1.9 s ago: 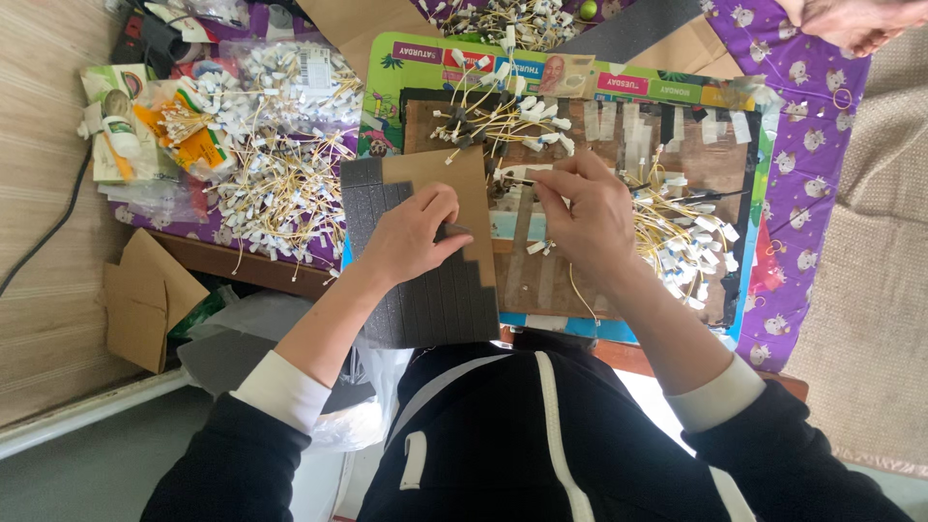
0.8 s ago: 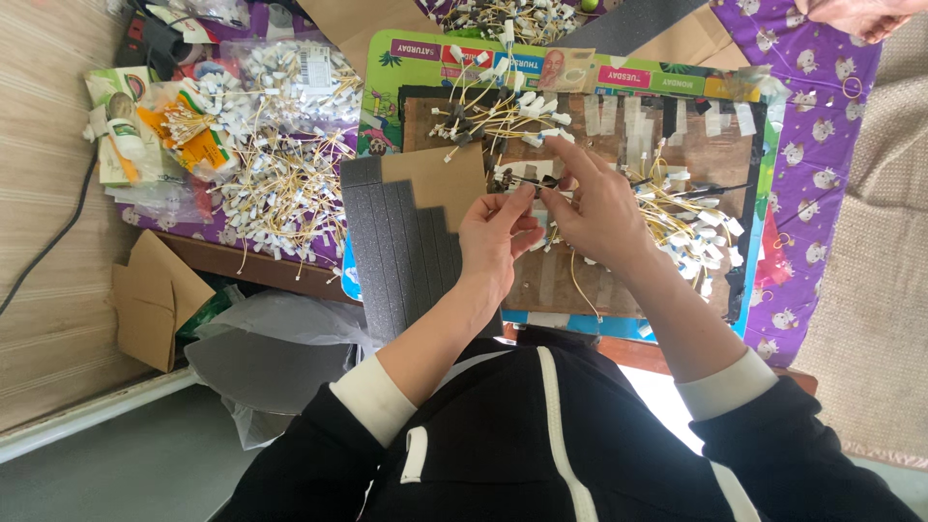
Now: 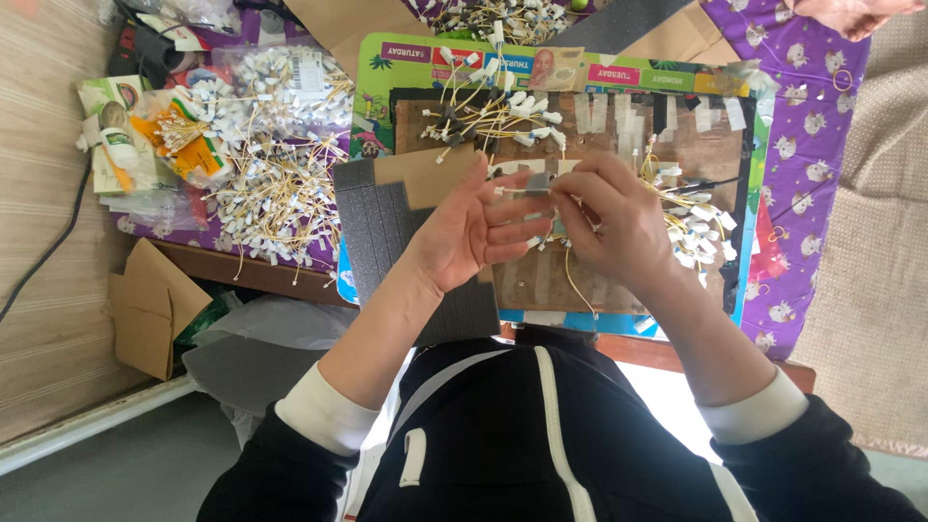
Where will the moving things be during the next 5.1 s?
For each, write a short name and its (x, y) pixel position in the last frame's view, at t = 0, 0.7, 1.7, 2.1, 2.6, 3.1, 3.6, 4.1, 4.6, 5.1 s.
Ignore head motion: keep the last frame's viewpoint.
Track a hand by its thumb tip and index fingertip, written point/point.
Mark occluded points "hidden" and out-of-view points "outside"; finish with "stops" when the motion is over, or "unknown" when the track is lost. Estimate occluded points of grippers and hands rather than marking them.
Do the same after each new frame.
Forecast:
yellow wire with white connectors: (539, 190) (531, 210) (477, 96) hidden hidden hidden hidden hidden hidden hidden
yellow wire with white connectors: (571, 283) (571, 283) (571, 283) (574, 288) (547, 292) (507, 172) (507, 173) (519, 177) (518, 177) (530, 186)
small gray foam strip: (538, 183) (534, 211) (481, 96) hidden hidden hidden hidden hidden hidden hidden
small gray foam strip: hidden hidden hidden (432, 226) (423, 232) (440, 223) (476, 154) (519, 190) (517, 187) (527, 173)
left hand: (473, 156)/(531, 175) (539, 219)/(534, 173) (480, 103)/(477, 79) (422, 233)/(439, 204) (420, 240)/(423, 211) (452, 229)/(432, 210) (485, 172)/(461, 156) (517, 205)/(509, 209) (518, 182)/(508, 202) (470, 152)/(521, 177)
right hand: (558, 196)/(558, 187) (557, 217)/(562, 211) (593, 218)/(589, 214) (601, 296)/(569, 288) (570, 293)/(550, 283) (526, 176)/(514, 165) (527, 182)/(514, 171) (538, 183)/(531, 164) (538, 191)/(533, 169) (549, 193)/(550, 185)

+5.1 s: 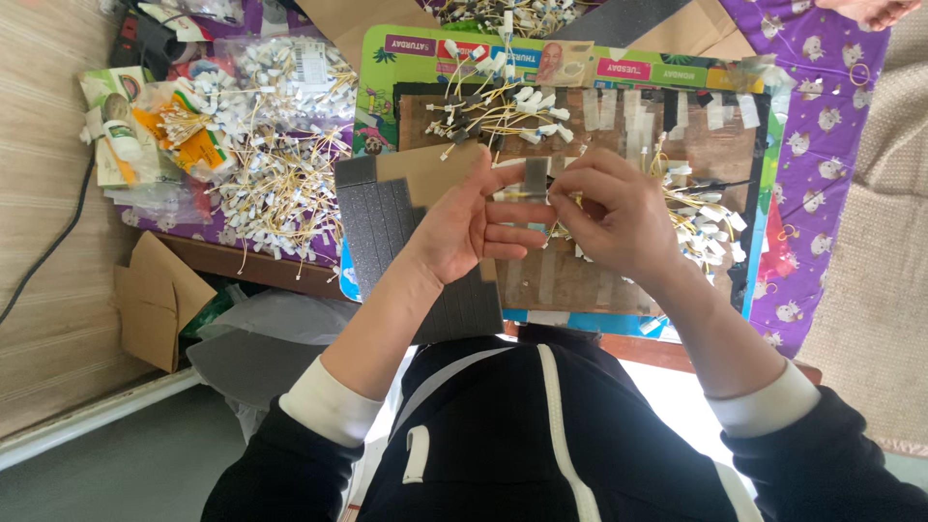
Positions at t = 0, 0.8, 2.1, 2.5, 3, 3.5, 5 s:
yellow wire with white connectors: (538, 193) (554, 209) hidden hidden hidden hidden hidden
yellow wire with white connectors: hidden hidden (567, 173) (544, 180) (515, 176) (528, 178) (539, 203)
small gray foam strip: (535, 177) (556, 210) hidden hidden hidden hidden hidden
small gray foam strip: hidden hidden (399, 196) (398, 205) (431, 182) (521, 189) (537, 201)
left hand: (477, 155)/(529, 179) (546, 203)/(560, 154) (399, 211)/(407, 169) (400, 217)/(395, 198) (431, 196)/(416, 187) (510, 203)/(503, 204) (535, 213)/(529, 170)
right hand: (557, 198)/(558, 190) (575, 218)/(578, 210) (576, 170)/(573, 162) (566, 176)/(560, 167) (526, 186)/(523, 178) (544, 192)/(545, 150) (562, 211)/(565, 204)

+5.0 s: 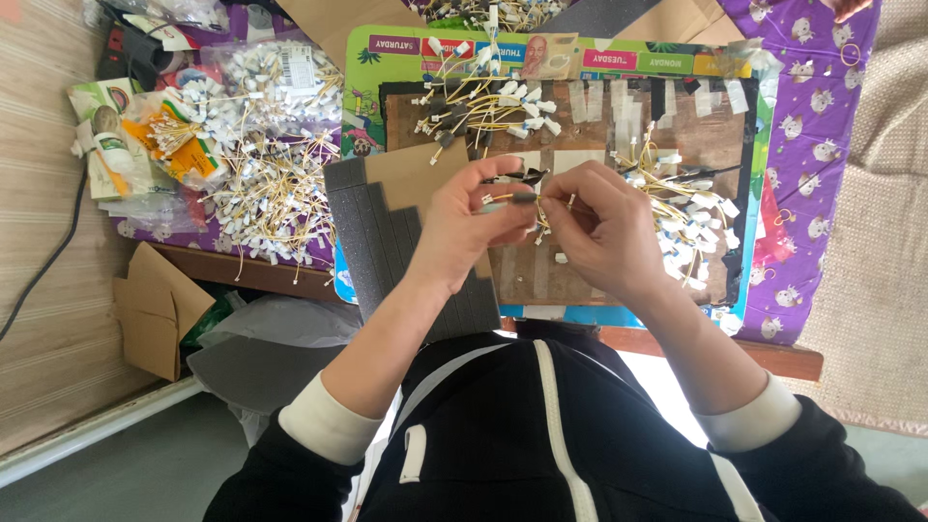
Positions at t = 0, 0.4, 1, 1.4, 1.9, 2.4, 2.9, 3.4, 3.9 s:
yellow wire with white connectors: (526, 199) (529, 208) (471, 129) hidden hidden hidden hidden hidden hidden
yellow wire with white connectors: hidden hidden (541, 224) (544, 201) (515, 175) (498, 174) (513, 176) (513, 177) (526, 173)
small gray foam strip: (523, 197) (523, 206) (471, 129) hidden hidden hidden hidden hidden hidden
small gray foam strip: hidden hidden hidden hidden (373, 209) (423, 190) (514, 191) (512, 186) (516, 175)
left hand: (523, 209)/(516, 166) (498, 202)/(513, 164) (482, 150)/(490, 125) (390, 187)/(398, 156) (375, 224)/(370, 209) (422, 208)/(409, 204) (500, 210)/(502, 202) (508, 187)/(503, 195) (473, 179)/(526, 196)
right hand: (548, 206)/(551, 198) (547, 211)/(549, 204) (581, 175)/(577, 161) (532, 225)/(530, 217) (529, 195)/(532, 185) (527, 178)/(527, 168) (532, 186)/(534, 158) (532, 187)/(532, 167) (542, 174)/(541, 167)

